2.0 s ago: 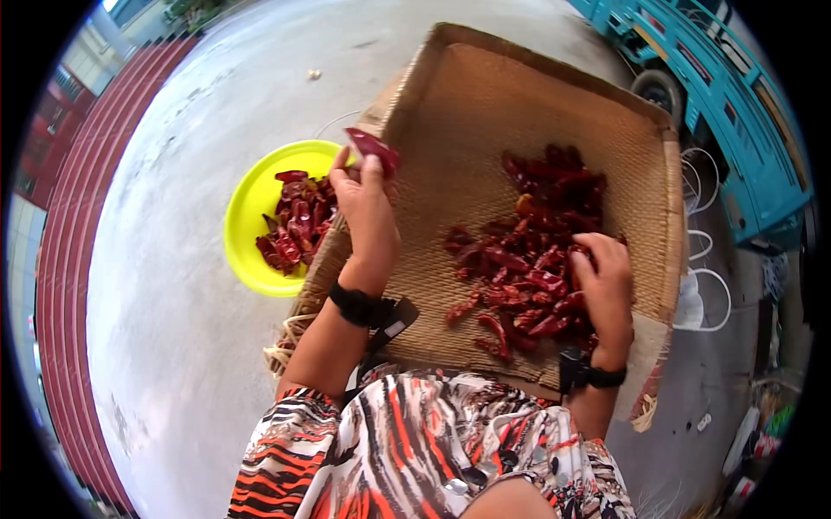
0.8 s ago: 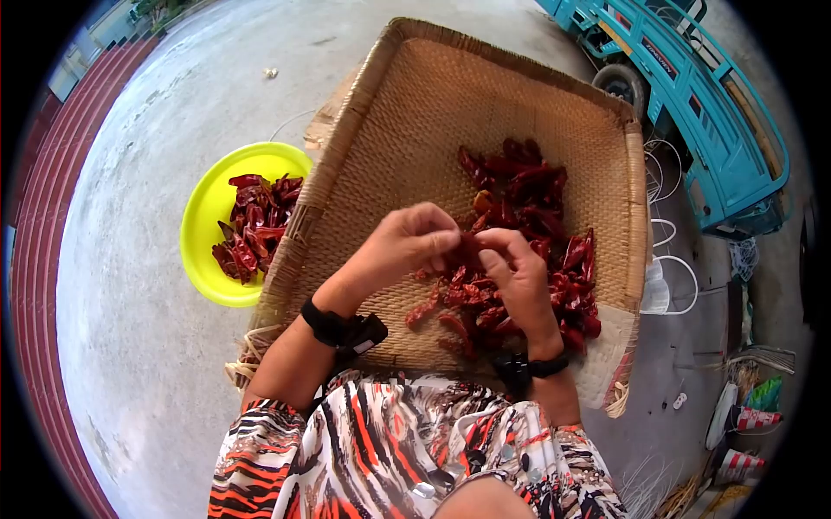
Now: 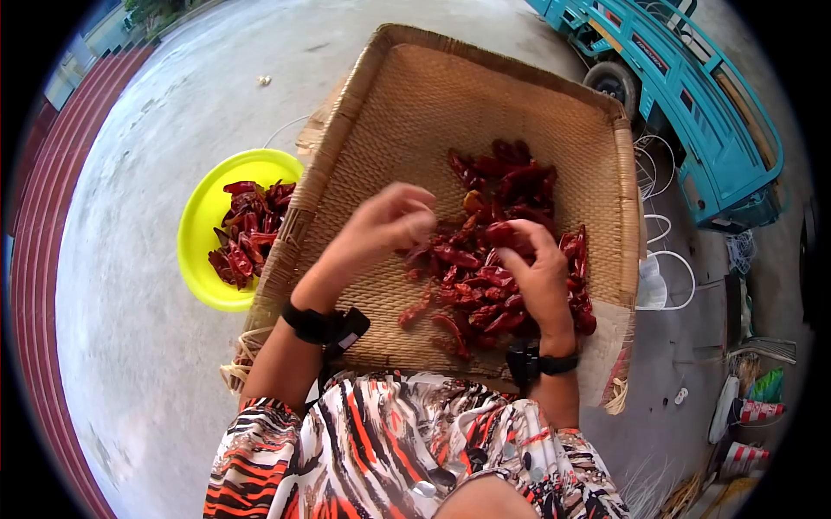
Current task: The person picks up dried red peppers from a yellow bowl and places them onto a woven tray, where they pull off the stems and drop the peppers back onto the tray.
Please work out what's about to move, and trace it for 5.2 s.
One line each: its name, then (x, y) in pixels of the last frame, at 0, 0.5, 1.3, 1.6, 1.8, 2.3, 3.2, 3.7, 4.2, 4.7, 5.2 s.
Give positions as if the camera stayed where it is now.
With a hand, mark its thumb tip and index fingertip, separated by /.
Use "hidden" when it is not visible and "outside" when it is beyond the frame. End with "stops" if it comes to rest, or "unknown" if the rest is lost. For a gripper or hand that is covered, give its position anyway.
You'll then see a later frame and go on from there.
dried red pepper: (508, 237) (453, 255) hidden hidden hidden hidden hidden hidden hidden hidden hidden
small orange dried pepper: (474, 201) (474, 201) (472, 209) (451, 224) (435, 227) hidden hidden hidden hidden hidden hidden
dried red pepper: hidden hidden hidden hidden hidden (493, 218) (305, 158) hidden hidden hidden hidden
dark red dried pepper: (461, 167) (461, 167) (461, 167) (461, 167) (461, 167) (461, 167) (461, 167) (461, 170) (412, 207) hidden hidden
dark red dried pepper: hidden hidden hidden hidden hidden hidden hidden hidden hidden (544, 218) (482, 207)
left hand: (430, 220)/(433, 201) (438, 245)/(444, 240) (336, 165)/(338, 145) (430, 223)/(427, 203) (429, 227)/(428, 220) (260, 169)/(281, 163) (305, 162)/(299, 149) (383, 183)/(385, 171) (399, 193)/(389, 175) (249, 166)/(209, 157) (428, 213)/(428, 200)
right hand: (503, 252)/(512, 226) (464, 259)/(469, 232) (484, 220)/(489, 207) (462, 229)/(467, 218) (448, 234)/(449, 227) (501, 229)/(506, 215) (466, 212)/(472, 188) (463, 199)/(465, 185) (452, 232)/(450, 220) (546, 232)/(555, 213) (491, 226)/(495, 206)

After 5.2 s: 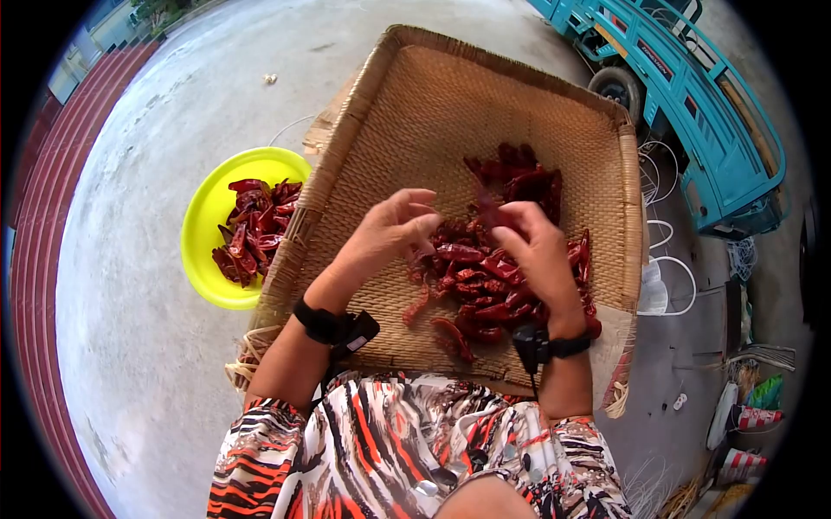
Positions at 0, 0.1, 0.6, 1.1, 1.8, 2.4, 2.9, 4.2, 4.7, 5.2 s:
dark red dried pepper: (490, 210) (452, 235) hidden hidden hidden hidden hidden hidden hidden hidden
long dried red pepper: hidden hidden (539, 236) (501, 228) hidden hidden hidden hidden hidden hidden
dried red pepper: hidden hidden hidden hidden (478, 230) (400, 181) hidden hidden hidden hidden
dried red pepper: hidden hidden hidden hidden hidden hidden hidden hidden (532, 222) (453, 249)
left hand: (436, 215)/(436, 202) (439, 219)/(441, 213) (263, 166)/(241, 160) (454, 237)/(453, 207) (329, 166)/(343, 163) (386, 179)/(386, 175) (361, 172)/(362, 155) (311, 163)/(295, 152) (412, 204)/(419, 186) (447, 244)/(446, 239)
right hand: (498, 229)/(502, 210) (464, 247)/(463, 227) (538, 246)/(545, 224) (507, 238)/(513, 223) (475, 241)/(477, 216) (490, 226)/(493, 203) (503, 214)/(505, 190) (540, 215)/(543, 200) (536, 231)/(539, 220) (462, 253)/(463, 240)

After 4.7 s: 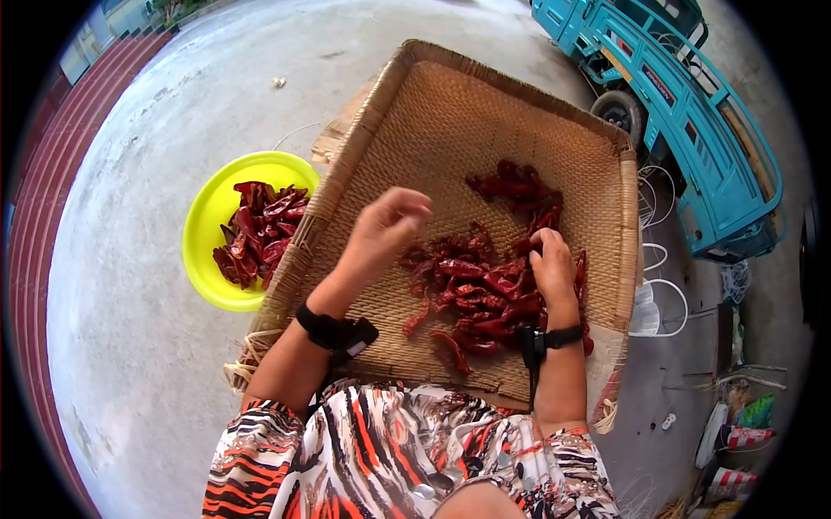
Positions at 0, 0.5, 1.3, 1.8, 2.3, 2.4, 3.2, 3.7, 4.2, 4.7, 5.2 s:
dried red pepper: (532, 243) (457, 265) hidden hidden hidden hidden hidden hidden hidden hidden hidden
long dried red pepper: hidden hidden (545, 232) (452, 242) (340, 159) hidden hidden hidden hidden hidden hidden
pointed dried red pepper: hidden hidden hidden hidden hidden hidden (484, 208) (465, 250) (457, 248) (320, 148) hidden
broad dried red pepper: hidden hidden hidden hidden hidden hidden (490, 212) (465, 261) (464, 261) (491, 225) (455, 242)
left hand: (421, 220)/(428, 202) (453, 260)/(451, 255) (373, 188)/(376, 172) (438, 232)/(443, 228) (320, 169)/(315, 161) (281, 168)/(259, 160) (415, 221)/(422, 208) (446, 243)/(443, 235) (444, 242)/(453, 255) (311, 170)/(305, 160) (451, 246)/(456, 240)
right hand: (535, 251)/(539, 240) (466, 269)/(467, 257) (543, 243)/(553, 228) (471, 262)/(468, 255) (524, 232)/(529, 216) (538, 216)/(546, 199) (500, 223)/(501, 202) (475, 266)/(464, 248) (475, 261)/(463, 248) (505, 233)/(498, 222) (467, 255)/(463, 238)

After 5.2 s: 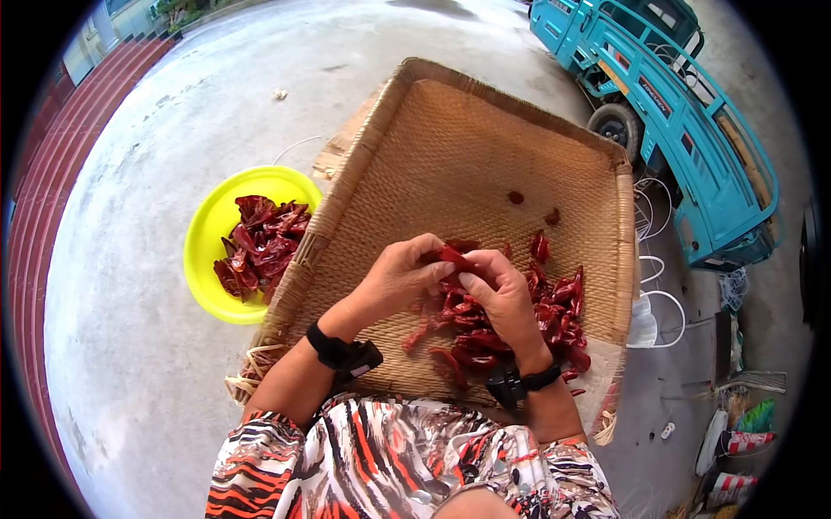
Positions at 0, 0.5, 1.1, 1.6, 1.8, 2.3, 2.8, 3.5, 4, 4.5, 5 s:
broad dried red pepper: (454, 259) (272, 193) hidden hidden hidden hidden hidden hidden hidden hidden hidden
short dried red pepper: (539, 245) (539, 247) (473, 257) (318, 185) hidden hidden hidden hidden hidden hidden hidden
glossy dried red pepper: hidden hidden hidden hidden (578, 285) (528, 268) (489, 281) (295, 215) hidden hidden hidden
left hand: (450, 264)/(455, 258) (275, 187)/(244, 181) (454, 263)/(454, 242) (319, 189)/(302, 176) (301, 185)/(268, 167) (456, 276)/(459, 264) (451, 296)/(459, 252) (318, 187)/(339, 186) (463, 289)/(464, 268) (352, 193)/(359, 191) (448, 267)/(450, 249)
right hand: (466, 273)/(462, 256) (549, 247)/(559, 233) (482, 273)/(480, 246) (563, 273)/(570, 260) (578, 287)/(590, 276) (542, 264)/(542, 242) (500, 270)/(496, 261) (512, 309)/(513, 291) (504, 286)/(502, 277) (504, 304)/(508, 285) (496, 299)/(496, 286)

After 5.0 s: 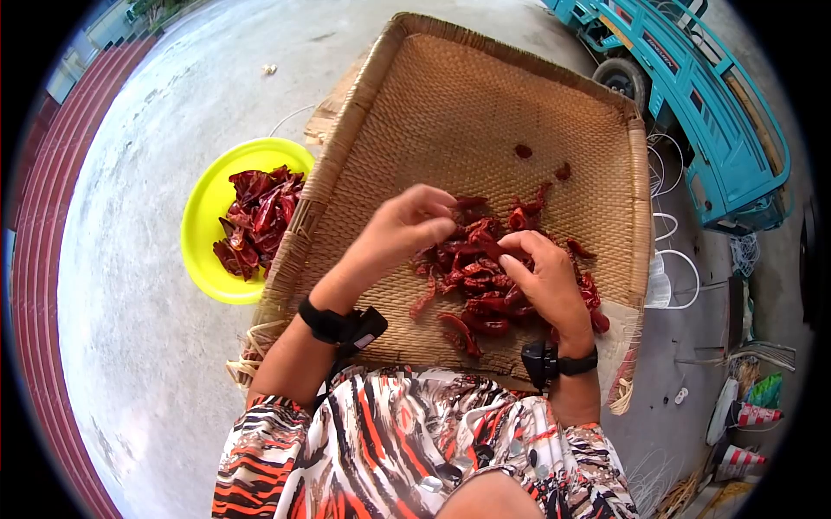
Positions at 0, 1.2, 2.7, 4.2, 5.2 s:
dried red pepper: (500, 250) (465, 227) hidden hidden hidden
dried red pepper: hidden hidden hidden (533, 228) (341, 136)
left hand: (451, 226)/(453, 207) (453, 235)/(454, 218) (306, 154)/(319, 151) (285, 165)/(314, 155) (317, 149)/(342, 133)
right hand: (506, 260)/(506, 245) (479, 235)/(477, 222) (571, 238)/(575, 225) (538, 238)/(544, 223) (537, 263)/(536, 248)

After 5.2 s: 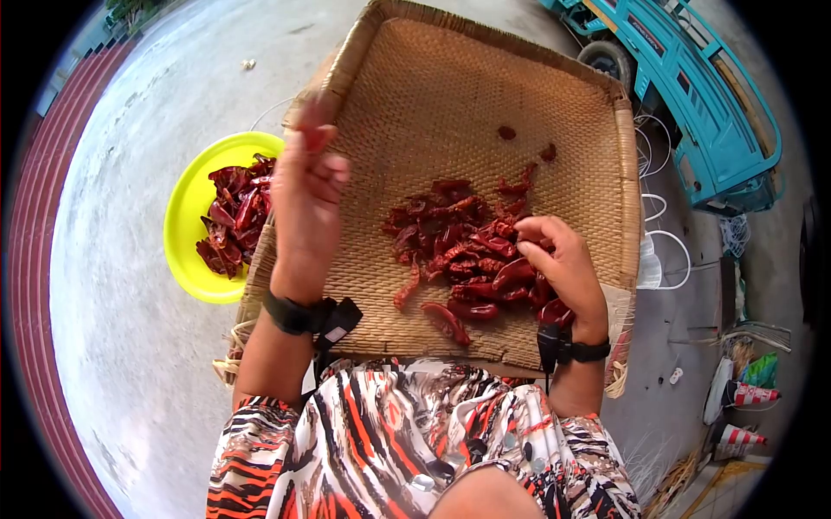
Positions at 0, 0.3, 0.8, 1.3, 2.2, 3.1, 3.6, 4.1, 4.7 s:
wide smooth dried red pepper: (514, 274) (511, 276) (485, 236) (286, 128) hidden hidden hidden hidden hidden
long smooth dried red pepper: (480, 291) (480, 291) (480, 291) (489, 288) (477, 216) hidden hidden hidden hidden
thin wrinkled dried red pepper: hidden hidden hidden hidden hidden (462, 220) (305, 108) hidden hidden
dried red pepper: hidden hidden hidden hidden hidden hidden hidden (588, 301) (577, 261)
left hand: (289, 138)/(316, 121) (297, 145)/(318, 139) (462, 252)/(464, 234) (282, 141)/(301, 137) (446, 237)/(450, 236) (447, 223)/(450, 215) (288, 142)/(300, 148) (324, 150)/(337, 142) (447, 239)/(452, 227)
right hand: (525, 246)/(523, 230) (524, 283)/(518, 263) (477, 246)/(482, 235) (506, 293)/(504, 272) (477, 240)/(473, 234) (485, 236)/(480, 222) (578, 268)/(582, 251) (595, 291)/(596, 281) (567, 270)/(572, 249)

